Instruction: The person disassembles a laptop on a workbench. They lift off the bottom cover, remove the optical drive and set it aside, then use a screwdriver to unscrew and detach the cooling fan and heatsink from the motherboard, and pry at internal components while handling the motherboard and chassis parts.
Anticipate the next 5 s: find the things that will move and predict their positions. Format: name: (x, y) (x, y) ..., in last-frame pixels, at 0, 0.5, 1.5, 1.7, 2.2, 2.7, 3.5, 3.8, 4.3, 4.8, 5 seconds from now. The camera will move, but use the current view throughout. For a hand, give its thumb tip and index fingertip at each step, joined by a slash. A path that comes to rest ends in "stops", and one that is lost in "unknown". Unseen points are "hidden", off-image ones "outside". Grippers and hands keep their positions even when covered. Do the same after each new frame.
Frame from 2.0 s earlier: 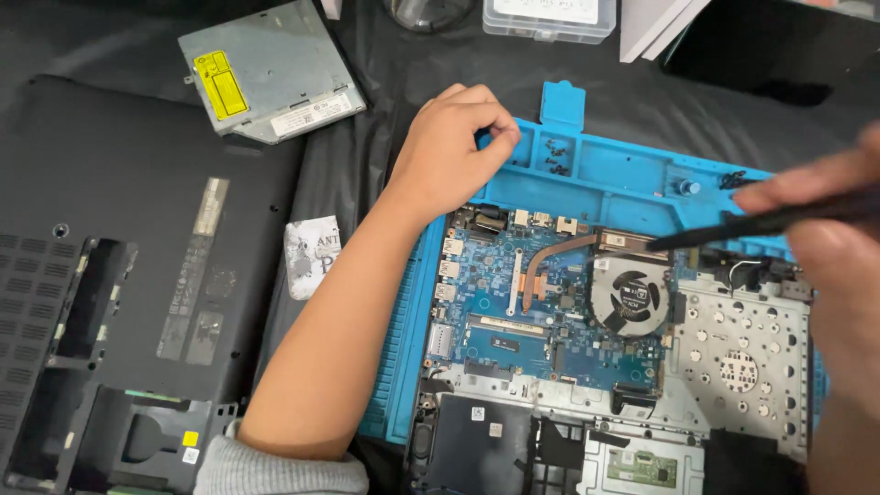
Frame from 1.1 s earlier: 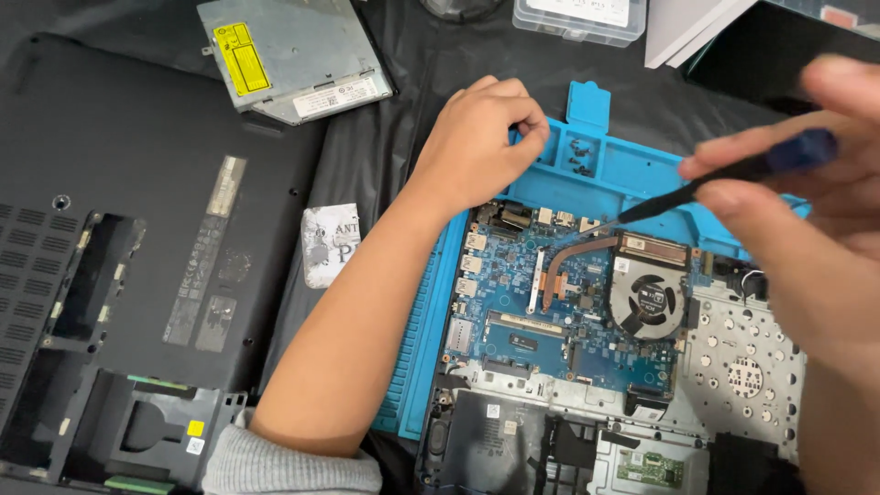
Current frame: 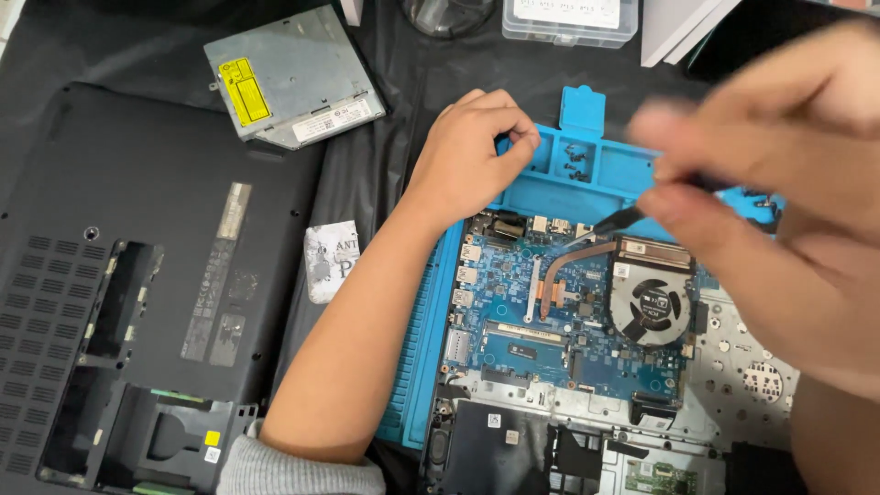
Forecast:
black precision screwdriver with blue cap: (635, 213) (661, 196) (645, 192) (643, 193) (669, 171) (667, 160) (665, 179) stops
right hand: (646, 218)/(640, 152) (693, 194)/(727, 72) (673, 195)/(699, 65) (657, 209)/(663, 92) (699, 174)/(747, 45) (706, 145)/(746, 41) (707, 167)/(730, 73) (710, 165)/(723, 78) (711, 157)/(734, 62) (706, 153)/(731, 65) (707, 159)/(723, 79)

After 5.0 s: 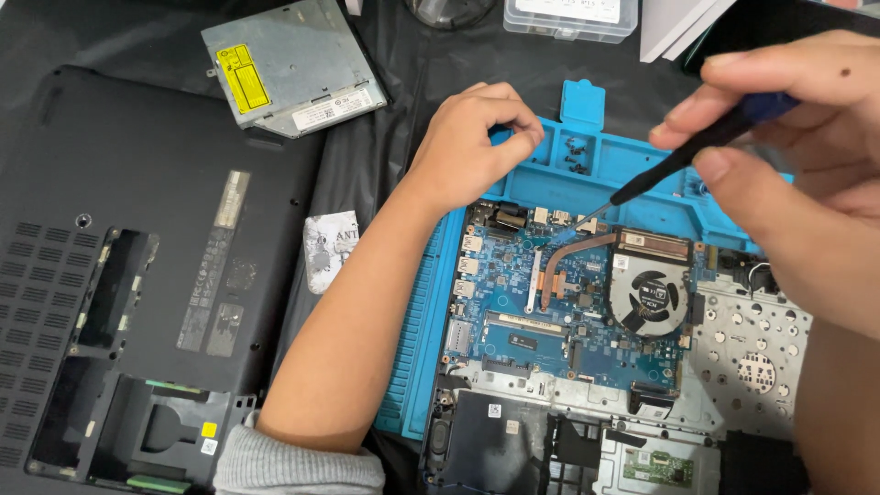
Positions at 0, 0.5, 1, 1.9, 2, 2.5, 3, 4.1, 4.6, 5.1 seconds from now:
black precision screwdriver with blue cap: (668, 166) (657, 183) (655, 185) (753, 130) (764, 122) (864, 108) (868, 116) (715, 231) (720, 236) (689, 262)
left hand: (530, 139)/(534, 135) (532, 139)/(534, 134) (532, 139)/(534, 134) (566, 213)/(576, 195) (566, 247)/(583, 217) (580, 237)/(580, 221) (525, 166)/(534, 146) (528, 128)/(528, 120) stops
right hand: (709, 150)/(727, 69) (693, 169)/(711, 77) (668, 179)/(700, 101) (865, 88)/(830, 88) outside/(851, 76) outside outside (756, 221)/(813, 136) (757, 224)/(822, 131) (732, 264)/(812, 173)

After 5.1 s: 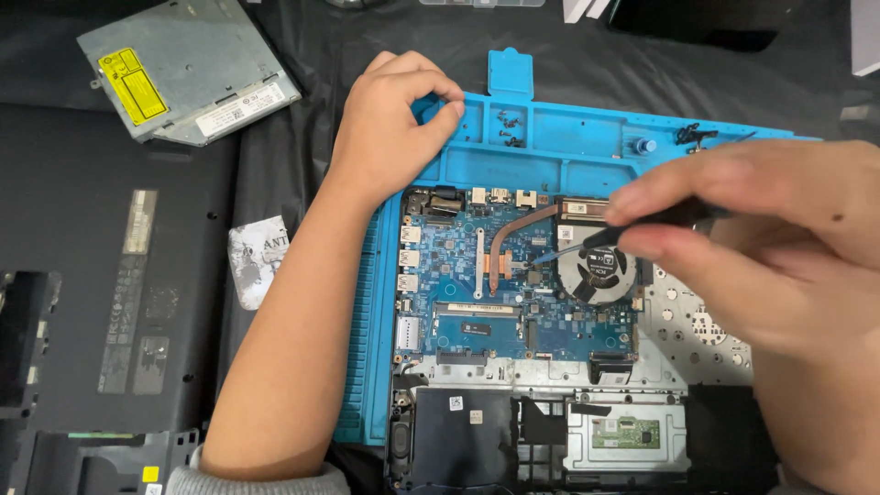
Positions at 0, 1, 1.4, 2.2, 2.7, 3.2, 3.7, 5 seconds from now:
black precision screwdriver with blue cap: (622, 230) (616, 228) (622, 225) (625, 193) (618, 211) (633, 198) (621, 210) (618, 204)
left hand: (455, 107)/(454, 98) (452, 113)/(453, 104) (451, 111)/(453, 100) (553, 221)/(566, 201) (558, 219)/(564, 201) (564, 223)/(574, 200) stops
right hand: (662, 226)/(723, 127) (630, 200)/(649, 150) (638, 227)/(667, 166) (626, 208)/(682, 81) (626, 211)/(690, 111) (654, 194)/(745, 63) (622, 220)/(696, 140) (651, 198)/(703, 112)

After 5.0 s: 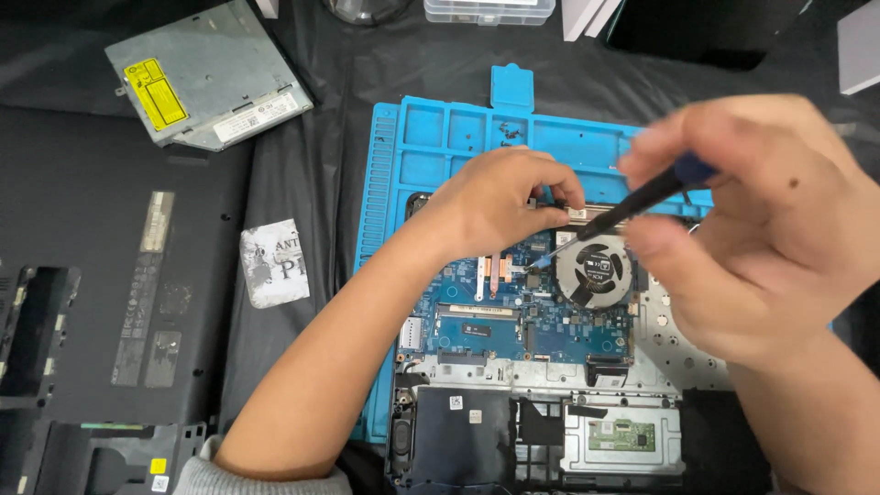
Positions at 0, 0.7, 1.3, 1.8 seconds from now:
black precision screwdriver with blue cap: (623, 210) (633, 206) (703, 191) (640, 201)
left hand: (568, 224)/(577, 205) (561, 224)/(564, 210) (562, 207)/(568, 199) (552, 218)/(562, 206)
right hand: (654, 205)/(705, 122) (652, 203)/(792, 70) (749, 184)/(823, 106) (676, 188)/(743, 119)

